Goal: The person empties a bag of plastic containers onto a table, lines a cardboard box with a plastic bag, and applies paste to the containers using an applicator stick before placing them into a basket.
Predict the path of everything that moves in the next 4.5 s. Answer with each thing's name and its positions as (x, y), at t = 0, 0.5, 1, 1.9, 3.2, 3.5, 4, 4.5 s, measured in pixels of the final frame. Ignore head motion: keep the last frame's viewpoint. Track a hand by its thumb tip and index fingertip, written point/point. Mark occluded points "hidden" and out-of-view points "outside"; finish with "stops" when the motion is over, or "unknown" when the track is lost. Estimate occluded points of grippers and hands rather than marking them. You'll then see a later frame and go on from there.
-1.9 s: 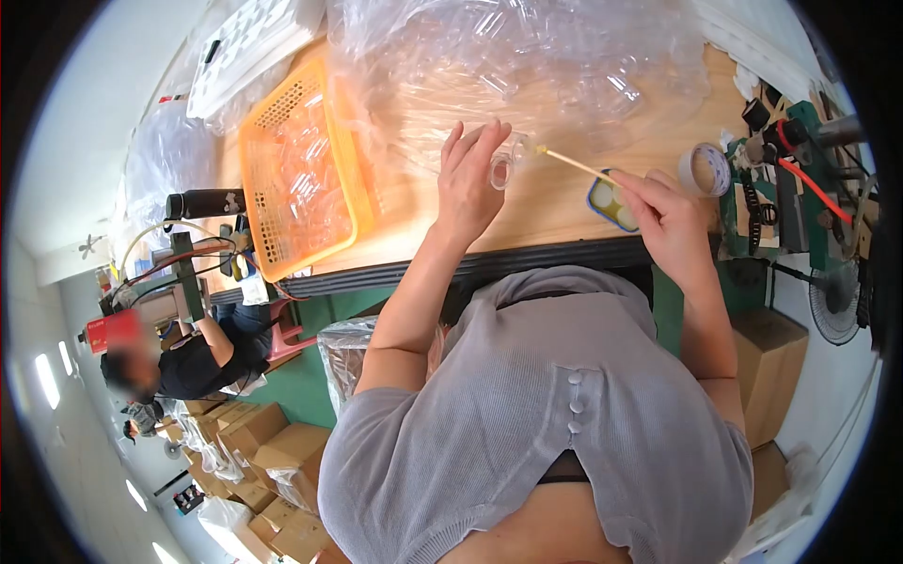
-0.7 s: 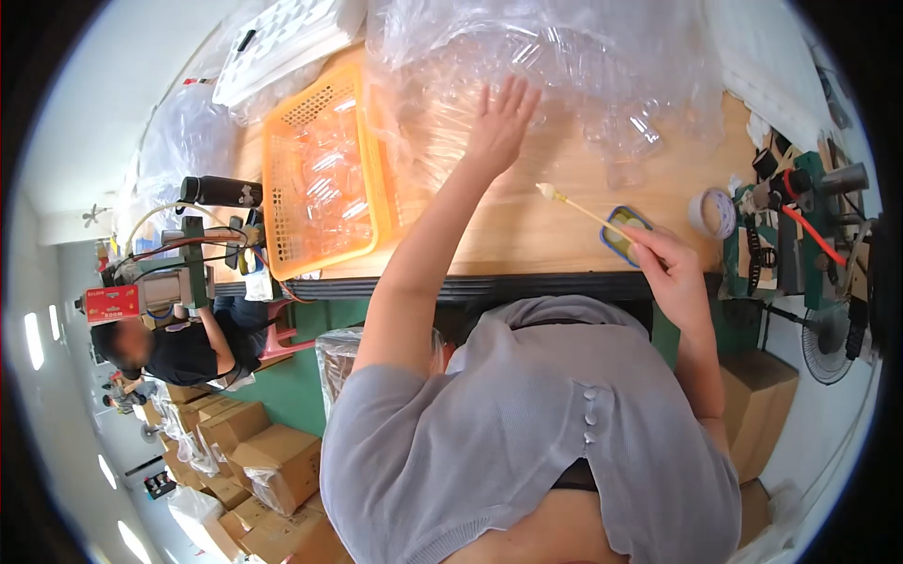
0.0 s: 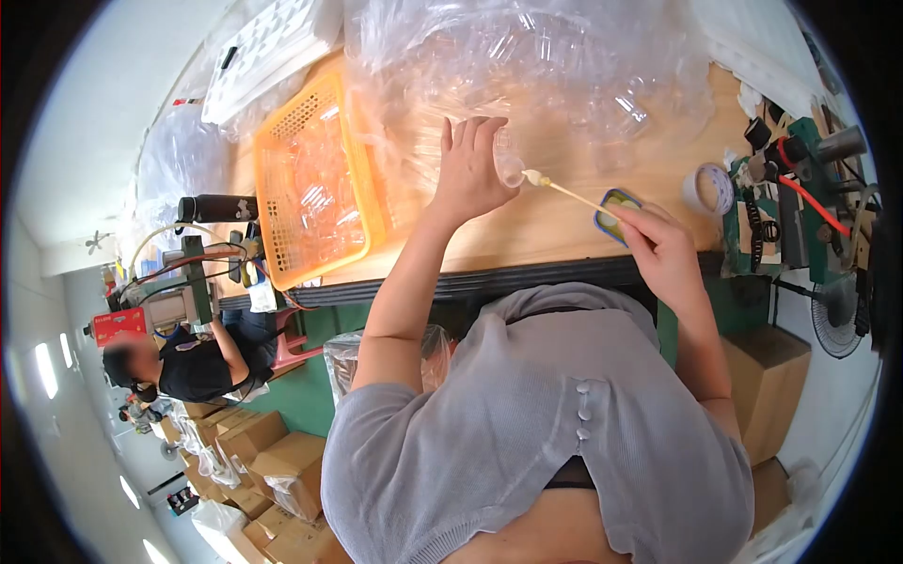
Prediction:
wooden applicator stick: (578, 199) (561, 210) (571, 181) (566, 182) (601, 188) (593, 183) (534, 187) (557, 200)
clear plastic containers: (504, 164) (506, 171) (449, 155) hidden hidden hidden hidden hidden
clear plastic containers: hidden hidden hidden hidden (466, 69) (436, 106) (458, 196) (442, 186)
left hand: (514, 177)/(504, 120) (513, 180)/(505, 125) (446, 153)/(443, 120) (348, 164)/(303, 160) (490, 84)/(454, 52) (457, 107)/(420, 86) (463, 237)/(445, 153) (453, 231)/(424, 148)
right hand: (629, 225)/(619, 211) (613, 236)/(602, 221) (617, 216)/(608, 200) (608, 213)/(599, 196) (634, 220)/(626, 205) (632, 219)/(624, 203) (607, 203)/(587, 186) (636, 222)/(617, 204)

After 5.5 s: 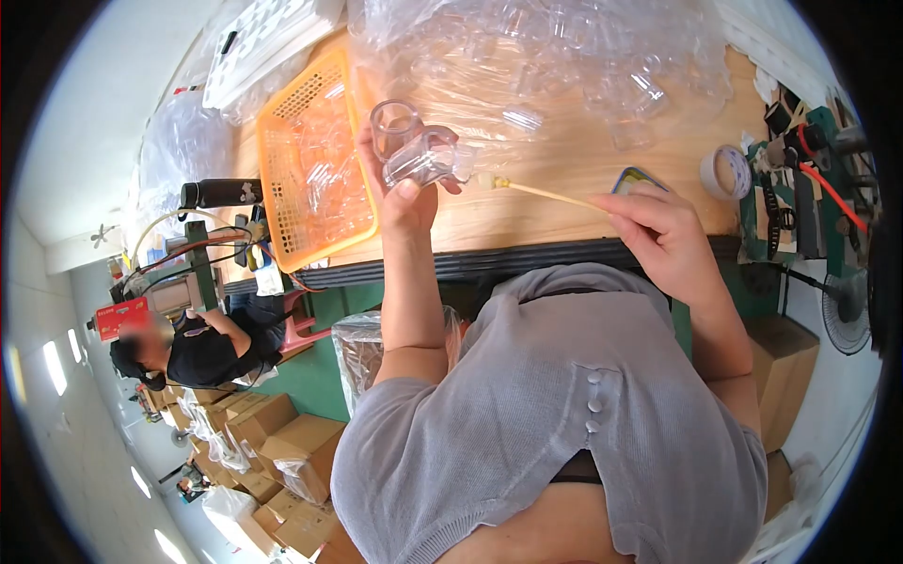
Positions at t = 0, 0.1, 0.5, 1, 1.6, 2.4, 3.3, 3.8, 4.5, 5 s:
wooden applicator stick: (550, 195) (553, 184) (530, 199) (588, 175) (638, 176) (643, 172) (582, 151) (569, 166) (621, 162) (645, 162)
clear plastic containers: (416, 147) (414, 151) (391, 166) (325, 178) hidden hidden hidden hidden hidden hidden
clear plastic containers: (523, 118) (523, 118) (523, 118) (523, 118) (529, 104) (520, 72) (483, 127) (386, 152) hidden hidden
left hand: (418, 182)/(374, 111) (409, 189)/(367, 114) (402, 195)/(338, 135) (384, 151)/(381, 121) (539, 85)/(531, 87) (525, 56)/(519, 61) (470, 121)/(470, 120) (414, 132)/(411, 130) (571, 97)/(575, 58) (536, 109)/(532, 85)
right hand: (617, 218)/(600, 201) (620, 208)/(604, 190) (595, 218)/(577, 202) (636, 203)/(622, 186) (678, 220)/(670, 201) (678, 216)/(672, 198) (645, 179)/(632, 160) (628, 198)/(615, 180) (667, 205)/(657, 187) (683, 208)/(675, 189)

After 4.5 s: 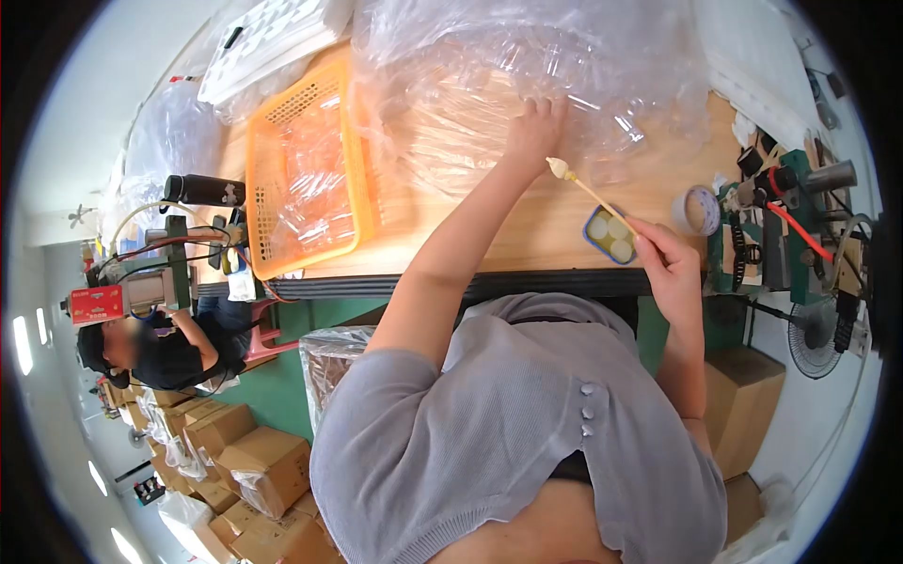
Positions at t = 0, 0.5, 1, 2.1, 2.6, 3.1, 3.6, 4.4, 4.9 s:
wooden applicator stick: (598, 199) (620, 200) (621, 198) (561, 194) (545, 201) (560, 199) (602, 206) (598, 202) (591, 196)
clear plastic containers: hidden (502, 125) (510, 100) (465, 165) (327, 191) hidden hidden hidden hidden
clear plastic containers: hidden hidden hidden hidden hidden hidden (400, 101) (425, 100) (425, 90)
left hand: (555, 134)/(564, 98) (521, 142)/(520, 119) (540, 119)/(527, 88) (454, 149)/(452, 157) (342, 165)/(341, 170) (425, 112)/(417, 95) (417, 111)/(411, 91) (422, 87)/(420, 83) (428, 80)/(426, 77)
right hand: (638, 240)/(629, 223) (653, 242)/(646, 225) (653, 241)/(647, 222) (605, 228)/(596, 211) (591, 230)/(581, 215) (602, 231)/(592, 216) (632, 238)/(624, 223) (624, 233)/(617, 220) (621, 230)/(614, 215)

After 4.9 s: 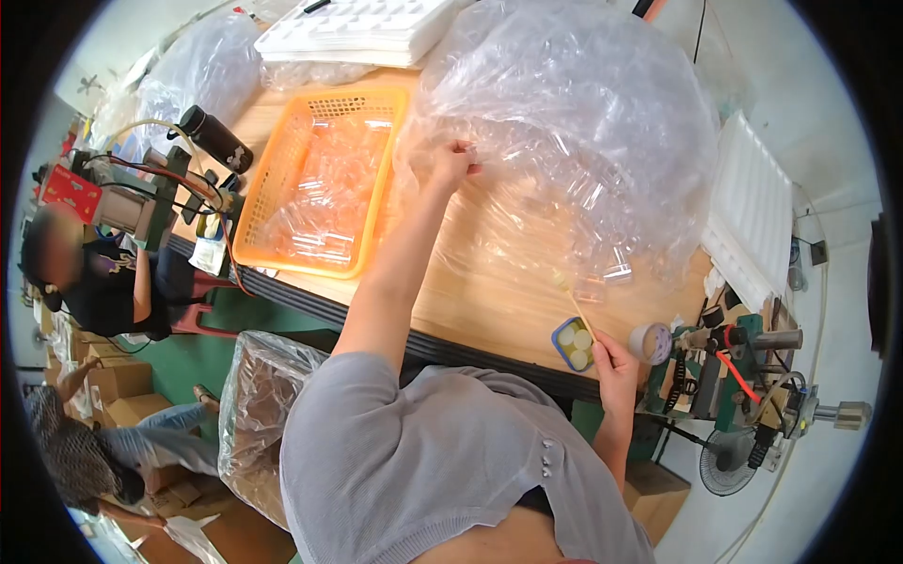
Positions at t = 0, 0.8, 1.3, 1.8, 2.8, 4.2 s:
wooden applicator stick: (580, 312) (582, 312) (579, 295) (566, 304) (558, 313) (590, 324)
clear plastic containers: (467, 158) (474, 184) (481, 211) (487, 260) (485, 249) hidden
left hand: (475, 150)/(474, 146) (454, 141)/(461, 134) (474, 214)/(487, 203) (472, 260)/(491, 253) (472, 253)/(477, 240) (520, 164)/(494, 143)

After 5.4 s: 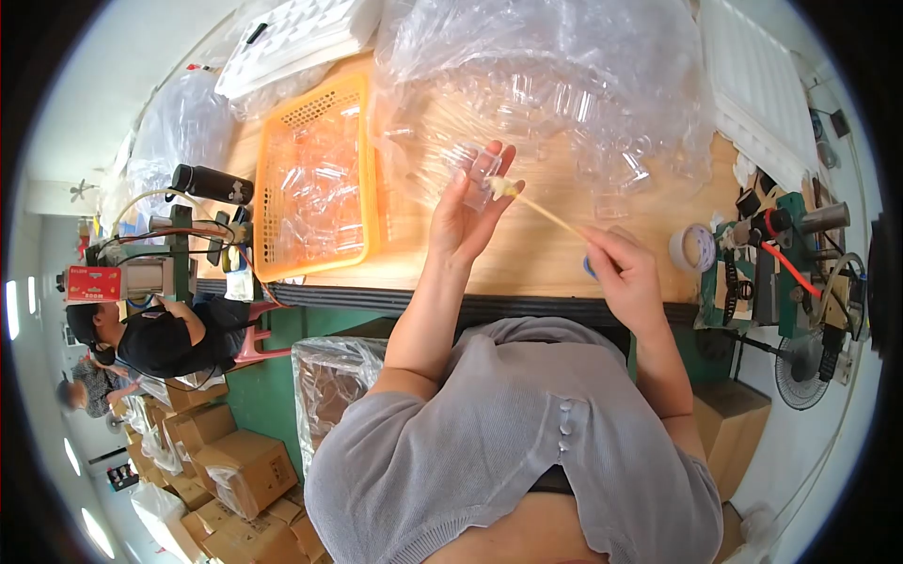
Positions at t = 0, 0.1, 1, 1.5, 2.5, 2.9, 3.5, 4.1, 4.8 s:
wooden applicator stick: (545, 213) (550, 206) (566, 219) (619, 226) (574, 220) (577, 228) (560, 233) (566, 229) (595, 238)
clear plastic containers: hidden hidden hidden (508, 142) (497, 200) (487, 207) (480, 204) hidden hidden
left hand: (460, 175)/(476, 146) (462, 177)/(479, 146) (349, 153)/(314, 145) (507, 143)/(509, 134) (486, 203)/(482, 194) (478, 215)/(473, 203) (469, 212)/(462, 203) (350, 169)/(354, 153) (491, 108)/(480, 115)
right hand: (592, 245)/(584, 227) (589, 241)/(582, 223) (601, 251)/(592, 236) (645, 265)/(641, 249) (620, 253)/(612, 237) (629, 263)/(619, 247) (608, 265)/(599, 250) (605, 256)/(596, 242) (625, 269)/(618, 255)

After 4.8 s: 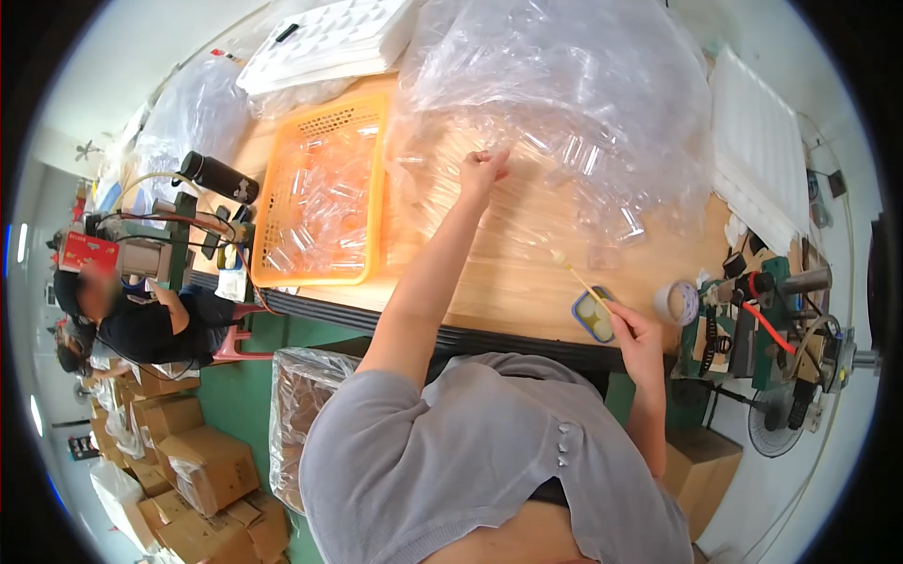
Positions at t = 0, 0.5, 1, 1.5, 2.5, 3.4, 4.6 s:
wooden applicator stick: (587, 288) (587, 281) (586, 263) (549, 245) (549, 265) (615, 289) (621, 288)
clear plastic containers: (497, 155) (480, 129) (482, 166) (474, 230) (338, 194) hidden hidden
clear plastic containers: hidden hidden hidden hidden hidden (508, 162) (533, 161)
left hand: (505, 151)/(492, 155) (488, 141)/(476, 124) (468, 150)/(482, 161) (453, 204)/(465, 221) (349, 187)/(337, 189) (513, 153)/(513, 150) (520, 181)/(529, 182)
right hand: (612, 319)/(607, 306) (613, 315)/(608, 301) (615, 300)/(610, 288) (591, 279)/(583, 262) (587, 293)/(580, 279) (636, 323)/(632, 309) (641, 321)/(637, 307)

